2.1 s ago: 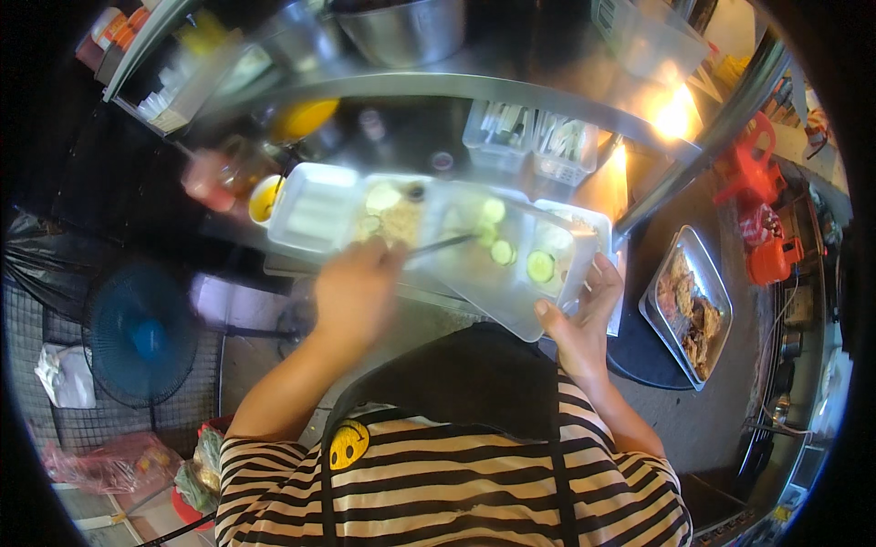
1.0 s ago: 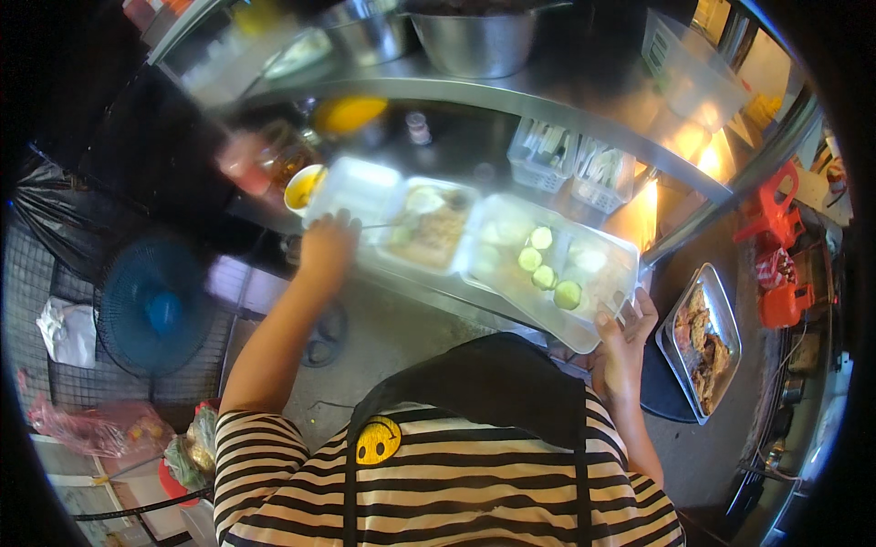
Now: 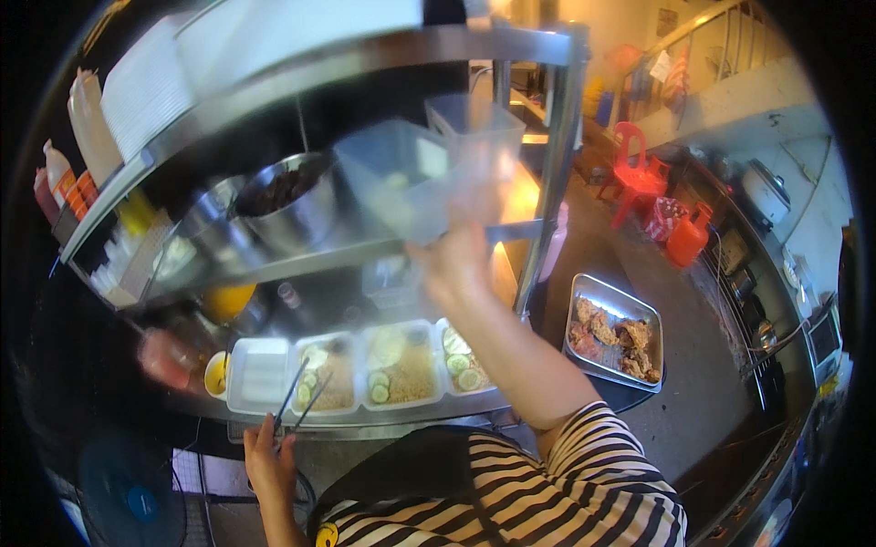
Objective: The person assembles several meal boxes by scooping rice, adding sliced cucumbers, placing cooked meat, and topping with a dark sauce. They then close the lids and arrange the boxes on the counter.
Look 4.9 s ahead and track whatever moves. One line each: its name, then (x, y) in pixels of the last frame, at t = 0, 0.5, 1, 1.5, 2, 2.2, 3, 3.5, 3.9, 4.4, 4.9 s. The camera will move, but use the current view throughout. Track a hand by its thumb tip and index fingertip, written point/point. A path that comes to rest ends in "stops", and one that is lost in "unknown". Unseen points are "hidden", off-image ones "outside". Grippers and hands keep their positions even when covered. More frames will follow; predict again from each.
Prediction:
metal tongs with black grips: (296, 401) (315, 418) (326, 412) (324, 443) (326, 443) (329, 443) (427, 384) (426, 391) (387, 417) (340, 420) (332, 435)
clear plastic tub of limes: (476, 134) (478, 141) (460, 188) (489, 165) (499, 161) (488, 161) stops
small green limes: hidden hidden (458, 168) hidden hidden hidden (513, 351) (458, 344) (464, 379) (458, 365) (375, 360)
left hand: (290, 443)/(269, 419) (310, 457)/(288, 432) (323, 452)/(301, 428) (335, 467)/(310, 450) (334, 473)/(311, 457) (337, 470)/(317, 451) (408, 404)/(418, 383) (406, 409)/(416, 388) (378, 430)/(377, 403) (336, 449)/(322, 426) (335, 460)/(319, 440)
right hand: (446, 193)/(452, 205) (473, 126)/(481, 116) (449, 154)/(447, 155) (469, 185)/(459, 181) (471, 178)/(462, 173) (473, 167)/(469, 164) (509, 339)/(505, 325) (454, 354)/(452, 347) (462, 385)/(456, 380) (452, 372)/(447, 357) (380, 366)/(365, 362)

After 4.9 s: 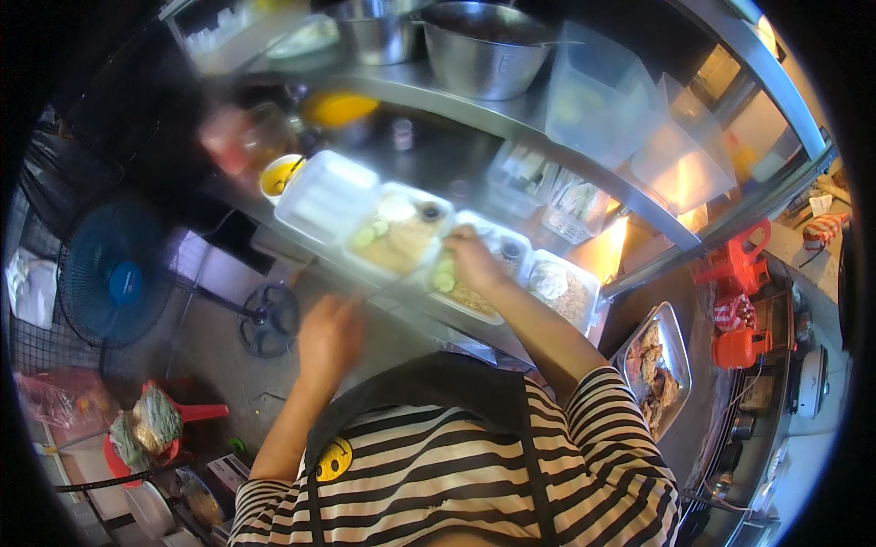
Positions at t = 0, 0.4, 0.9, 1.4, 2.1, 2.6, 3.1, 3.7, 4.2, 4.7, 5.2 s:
metal tongs with black grips: (372, 298) (336, 305) (301, 332) (289, 303) (314, 257) (322, 260) (318, 243) (446, 275) (531, 348) (606, 411) (557, 361)
small green limes: (452, 246) (446, 234) (373, 211) (387, 214) (383, 205) hidden hidden hidden hidden hidden hidden
left hand: (358, 326)/(356, 297) (327, 338)/(315, 309) (299, 364)/(287, 338) (287, 334)/(280, 309) (317, 285)/(311, 260) (310, 295)/(301, 269) (315, 277)/(316, 265) (415, 317)/(420, 295) (496, 375)/(509, 345) (480, 425)/(504, 413) (527, 411)/(547, 381)
right hand: (454, 255)/(442, 243) (437, 231)/(437, 234) (375, 218)/(366, 210) (397, 237)/(388, 221) (381, 215)/(382, 208) (430, 206)/(432, 188) (473, 429)/(481, 420) (433, 337)/(427, 320) (505, 358)/(489, 344) (610, 414)/(595, 398) (547, 385)/(546, 376)

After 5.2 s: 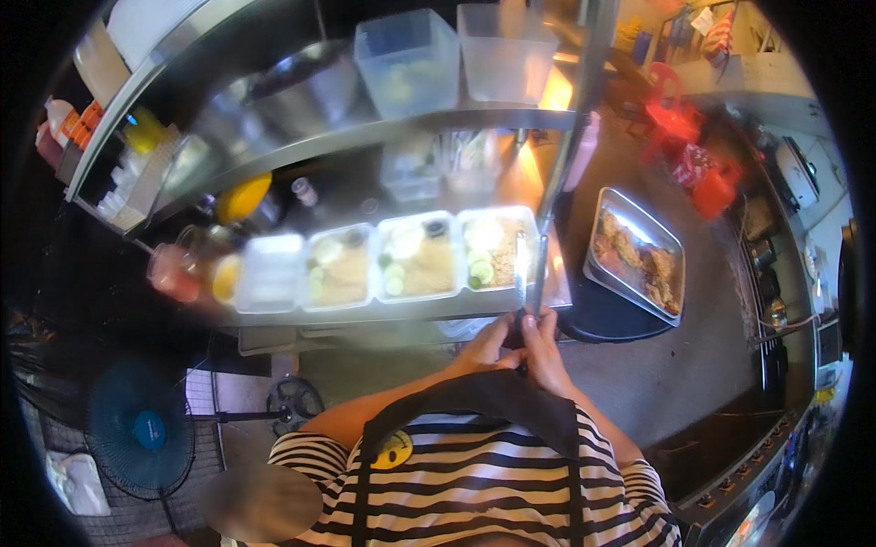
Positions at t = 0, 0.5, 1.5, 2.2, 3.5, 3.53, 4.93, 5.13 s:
metal tongs with black grips: (524, 294) (534, 256) (592, 237) (527, 227) (299, 272) (298, 271) (552, 232) (598, 244)
fried chicken piece: (612, 230) (612, 230) (619, 218) (579, 195) (352, 274) (351, 274) (341, 273) (341, 273)
left hand: (525, 352)/(527, 316) (529, 283)/(528, 268) (582, 247)/(575, 247) (506, 255)/(501, 246) (263, 278)/(271, 273) (264, 276)/(272, 272) (526, 277)/(526, 257) (573, 258)/(568, 246)
right hand: (527, 319)/(525, 312) (579, 357)/(562, 350) (619, 290)/(617, 283) (611, 280)/(609, 271) (359, 298)/(361, 262) (358, 298)/(360, 263) (536, 266)/(514, 257) (603, 281)/(597, 278)

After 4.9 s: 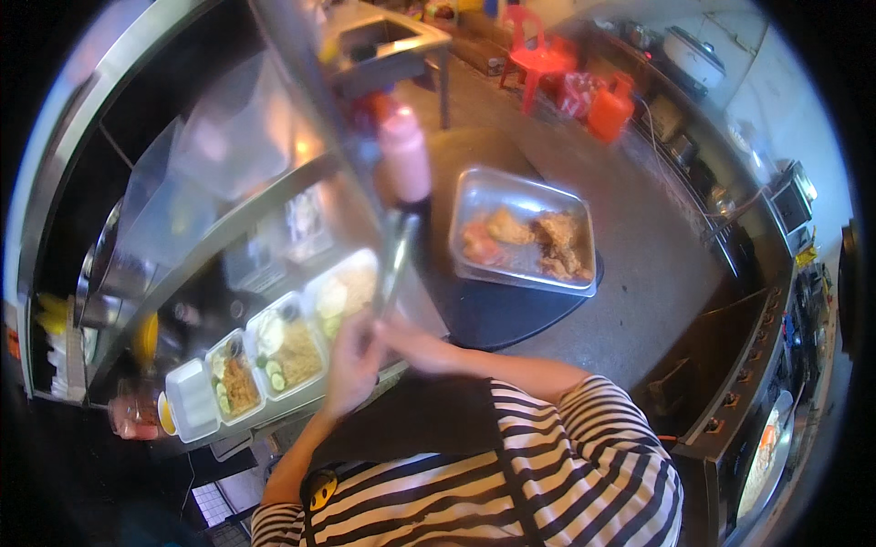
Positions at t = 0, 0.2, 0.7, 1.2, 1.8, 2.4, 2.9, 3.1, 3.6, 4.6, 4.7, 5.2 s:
metal tongs with black grips: (391, 273) (462, 252) (473, 240) (418, 309) (335, 387) (328, 366) (327, 371) (352, 321) (594, 275) (694, 311) (697, 305) (699, 341)
fried chicken piece: (508, 227) (508, 227) (507, 226) (516, 229) (364, 313) (364, 311) (363, 308) (363, 308) (363, 308) hidden hidden hidden
steel tray of fried chicken: (524, 232) (524, 232) (524, 232) (524, 232) (524, 232) (524, 232) (524, 232) (524, 232) (525, 228) (608, 225) stops
left hand: (379, 335)/(373, 312) (434, 283)/(428, 269) (464, 264)/(453, 258) (417, 354)/(402, 339) (334, 419)/(335, 406) (317, 404)/(312, 392) (323, 415)/(313, 392) (366, 372)/(350, 347) (499, 292)/(505, 272) (655, 277)/(634, 284) (646, 274)/(627, 288) (693, 228)/(683, 239)
right hand: (376, 327)/(362, 319) (478, 293)/(475, 287) (516, 230)/(502, 216) (520, 226)/(507, 213) (371, 301)/(378, 296) (386, 313)/(382, 288) (390, 315)/(385, 295) (397, 322)/(387, 311) (589, 278)/(581, 277) (696, 311)/(682, 331) (699, 307)/(686, 331) (697, 340)/(694, 349)

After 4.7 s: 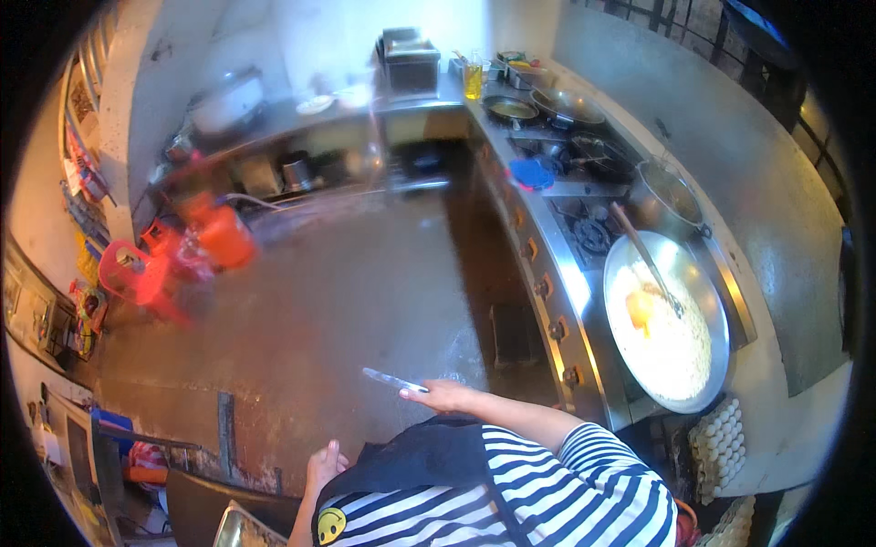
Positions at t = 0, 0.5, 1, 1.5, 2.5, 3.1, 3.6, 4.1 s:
metal tongs with black grips: (404, 383) (472, 319) hidden hidden (416, 207) (412, 296) (336, 315) (255, 449)
red-handled scissors: hidden hidden hidden hidden hidden hidden (449, 393) (485, 513)
left hand: (334, 444)/(342, 463) (332, 292)/(338, 312) (425, 186)/(422, 192) (444, 57)/(442, 64) (516, 78)/(522, 78) (526, 172)/(558, 185) (426, 351)/(427, 390) (475, 501)/(477, 504)
right hand: (403, 397)/(429, 402) (467, 328)/(477, 328) (480, 277)/(490, 291) (496, 175)/(504, 186) (410, 198)/(399, 203) (406, 278)/(396, 294) (353, 308)/(355, 305) (264, 436)/(263, 429)

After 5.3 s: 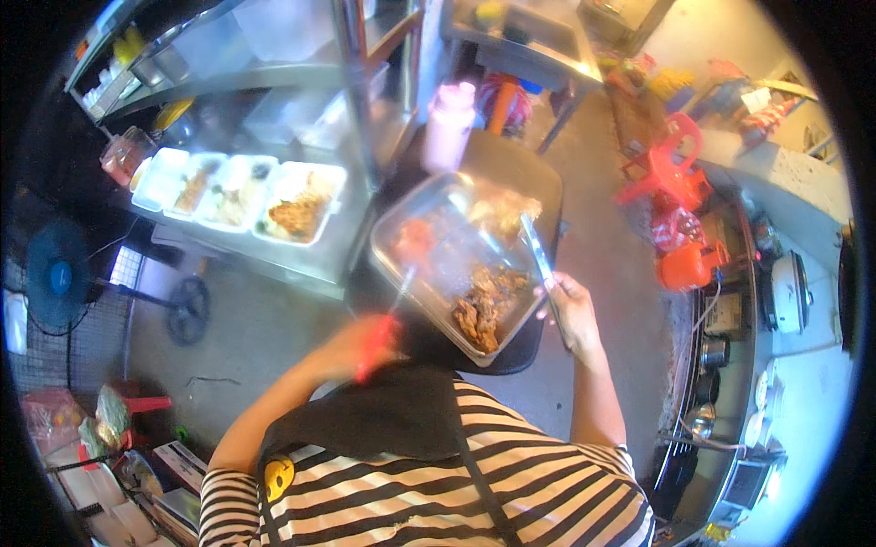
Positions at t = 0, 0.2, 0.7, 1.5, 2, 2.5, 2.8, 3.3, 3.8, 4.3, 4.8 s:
metal tongs with black grips: (543, 271) (505, 275) (377, 247) (281, 235) (282, 245) (283, 245) (291, 237) (300, 235) (295, 222) (286, 214) (286, 205)
large fried chicken piece: (501, 212) (445, 212) (294, 201) (269, 190) (277, 199) (276, 201) (280, 198) (283, 198) (262, 197) (249, 198) (256, 199)
red-handled scissors: (387, 324) (396, 301) (256, 283) (234, 272) (249, 267) (256, 253) (252, 243) (251, 233) (233, 253) (237, 249) (240, 233)
left hand: (389, 357)/(398, 328) (398, 333)/(406, 307) (259, 306)/(270, 289) (225, 297)/(239, 273) (245, 283)/(251, 274) (255, 266)/(263, 262) (251, 258)/(262, 256) (256, 243)/(263, 246) (231, 262)/(240, 258) (238, 262)/(247, 257) (247, 245)/(250, 245)
right hand: (549, 281)/(541, 278) (511, 281)/(502, 277) (382, 256)/(380, 248) (281, 244)/(282, 249) (282, 251)/(283, 262) (285, 255)/(287, 265) (293, 250)/(297, 258) (303, 243)/(307, 250) (294, 223)/(302, 234) (285, 213)/(292, 224) (289, 209)/(299, 213)

